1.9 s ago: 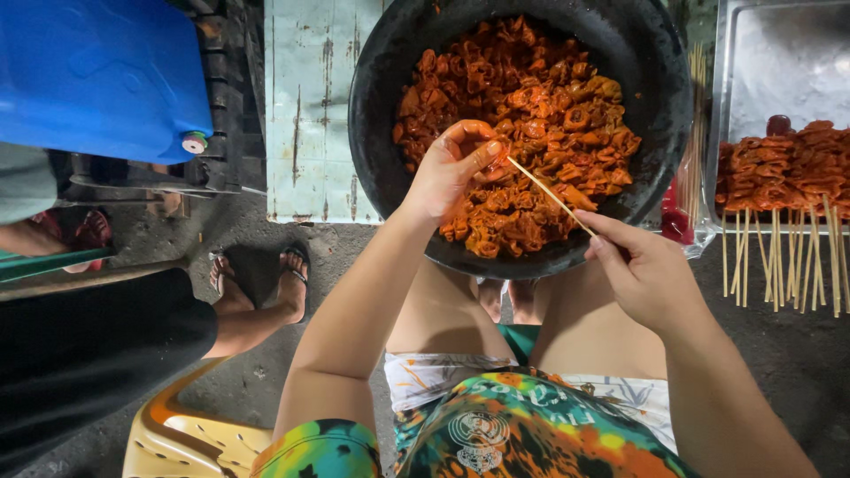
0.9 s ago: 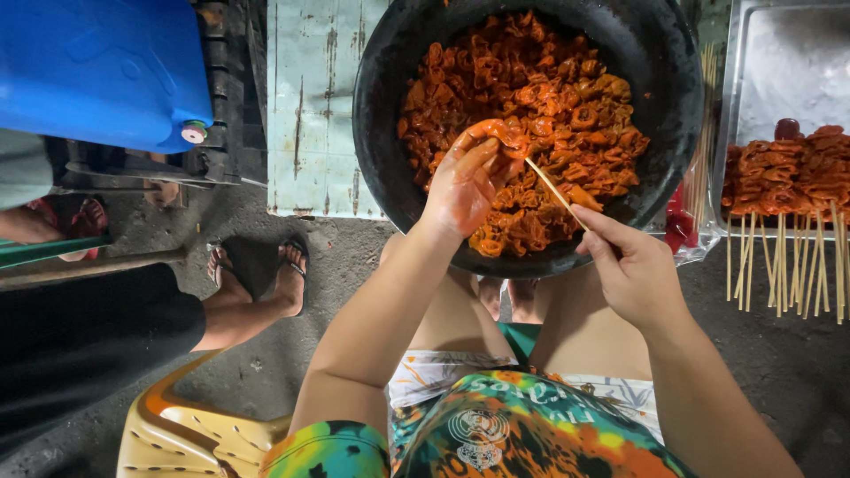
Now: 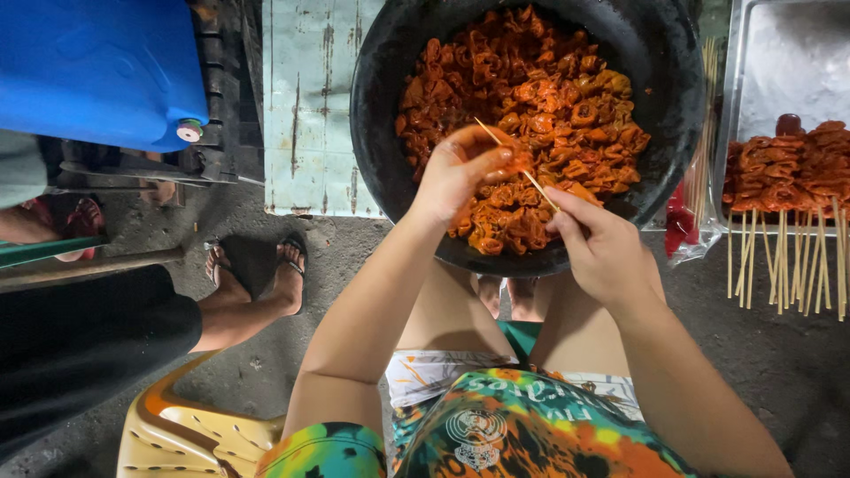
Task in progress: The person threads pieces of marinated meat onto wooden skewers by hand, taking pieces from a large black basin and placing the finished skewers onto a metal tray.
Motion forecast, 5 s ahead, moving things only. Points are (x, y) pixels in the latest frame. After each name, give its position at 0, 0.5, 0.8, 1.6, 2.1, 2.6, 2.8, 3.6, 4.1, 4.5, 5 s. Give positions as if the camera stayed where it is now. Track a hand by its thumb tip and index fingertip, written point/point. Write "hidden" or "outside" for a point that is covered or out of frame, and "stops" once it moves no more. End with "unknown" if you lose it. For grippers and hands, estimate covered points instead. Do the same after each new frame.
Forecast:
wooden skewer: (525, 171) (509, 125) (563, 123) (555, 165) (553, 176) (557, 185) (558, 184) (535, 173) (523, 156) (533, 130) (595, 158)
marinated meat piece: (518, 161) (521, 136) (571, 137) (571, 179) (566, 189) (563, 190) (562, 188) (549, 188) hidden hidden hidden
marinated meat piece: hidden hidden hidden (488, 121) (491, 132) (504, 133) (510, 118) (523, 159) (529, 156) (534, 131) (591, 153)
left hand: (504, 152)/(505, 138) (502, 136)/(505, 112) (484, 146)/(490, 139) (478, 113)/(491, 103) (483, 121)/(486, 111) (501, 134)/(505, 122) (499, 131)/(503, 117) (528, 161)/(529, 136) (528, 151)/(535, 138) (501, 160)/(514, 127) (479, 155)/(482, 152)
right hand: (561, 217)/(553, 193) (554, 183)/(547, 173) (597, 185)/(591, 175) (607, 223)/(599, 212) (606, 232)/(597, 219) (601, 234)/(595, 220) (598, 232)/(593, 218) (577, 226)/(568, 215) (564, 214)/(555, 205) (572, 197)/(562, 188) (625, 220)/(615, 209)

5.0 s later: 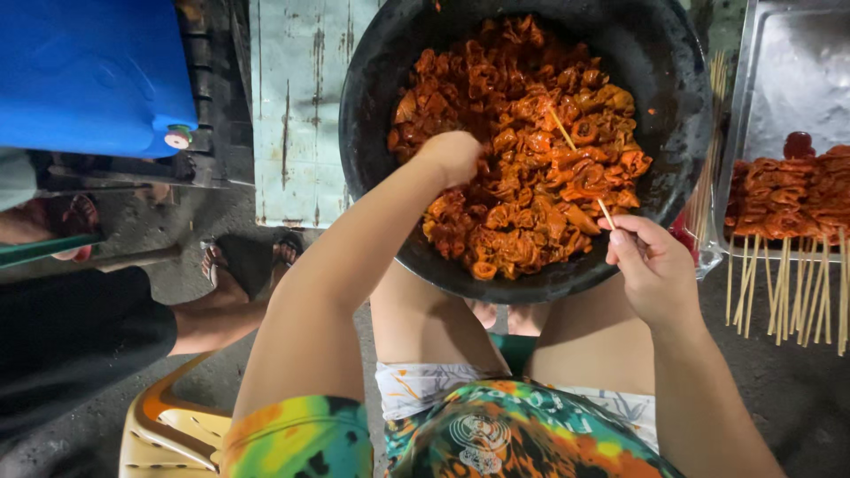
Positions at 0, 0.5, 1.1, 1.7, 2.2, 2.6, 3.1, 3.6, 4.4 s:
wooden skewer: (584, 170) (545, 188) (564, 186) (569, 189) (544, 195) (544, 204) (545, 206) (527, 192) (578, 174)
marinated meat piece: (580, 165) (542, 184) (563, 182) (568, 186) (542, 193) (542, 200) hidden hidden hidden
marinated meat piece: hidden hidden hidden (462, 133) (477, 146) (486, 151) (500, 160) (517, 179) (569, 158)
left hand: (471, 163)/(474, 159) (465, 134)/(478, 123) (461, 141)/(461, 122) (466, 139)/(467, 125) (466, 140)/(478, 129) (479, 146)/(478, 131) (496, 159)/(502, 148) (507, 171)/(508, 150) (445, 138)/(453, 119)
right hand: (613, 233)/(603, 222) (595, 245)/(583, 236) (609, 246)/(598, 236) (614, 250)/(605, 235) (595, 252)/(588, 232) (594, 256)/(587, 237) (582, 254)/(575, 234) (569, 249)/(561, 231) (614, 241)/(610, 234)

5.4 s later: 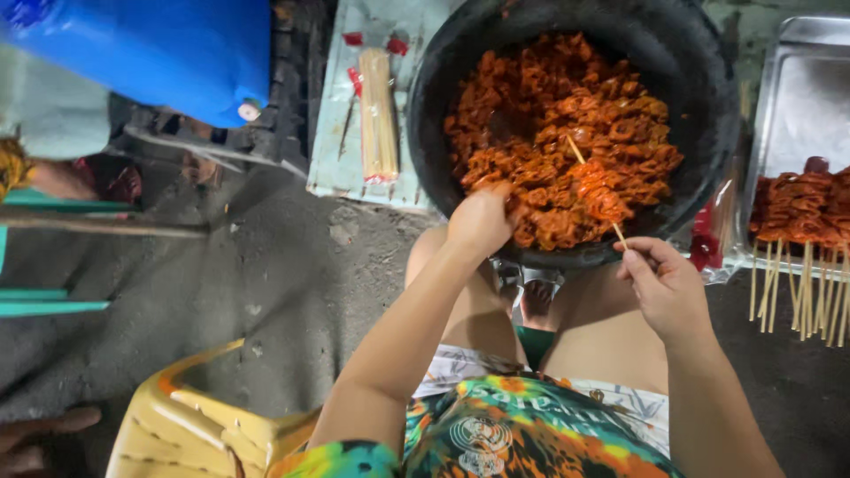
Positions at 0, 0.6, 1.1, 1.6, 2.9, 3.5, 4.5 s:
wooden skewer: (598, 195) (634, 205) (619, 208) (595, 213) (588, 219) (584, 222) (576, 230)
marinated meat piece: hidden hidden (492, 129) hidden (520, 163) (517, 166) (523, 172)
left hand: (518, 207)/(506, 201) (469, 86)/(468, 86) (497, 126)/(504, 122) (502, 166)/(505, 156) (520, 162)/(522, 153) (527, 160)/(523, 162) (524, 169)/(533, 167)
right hand: (627, 254)/(619, 246) (655, 273)/(648, 260) (642, 273)/(633, 260) (621, 274)/(613, 262) (616, 279)/(607, 271) (614, 284)/(606, 275) (608, 288)/(600, 271)

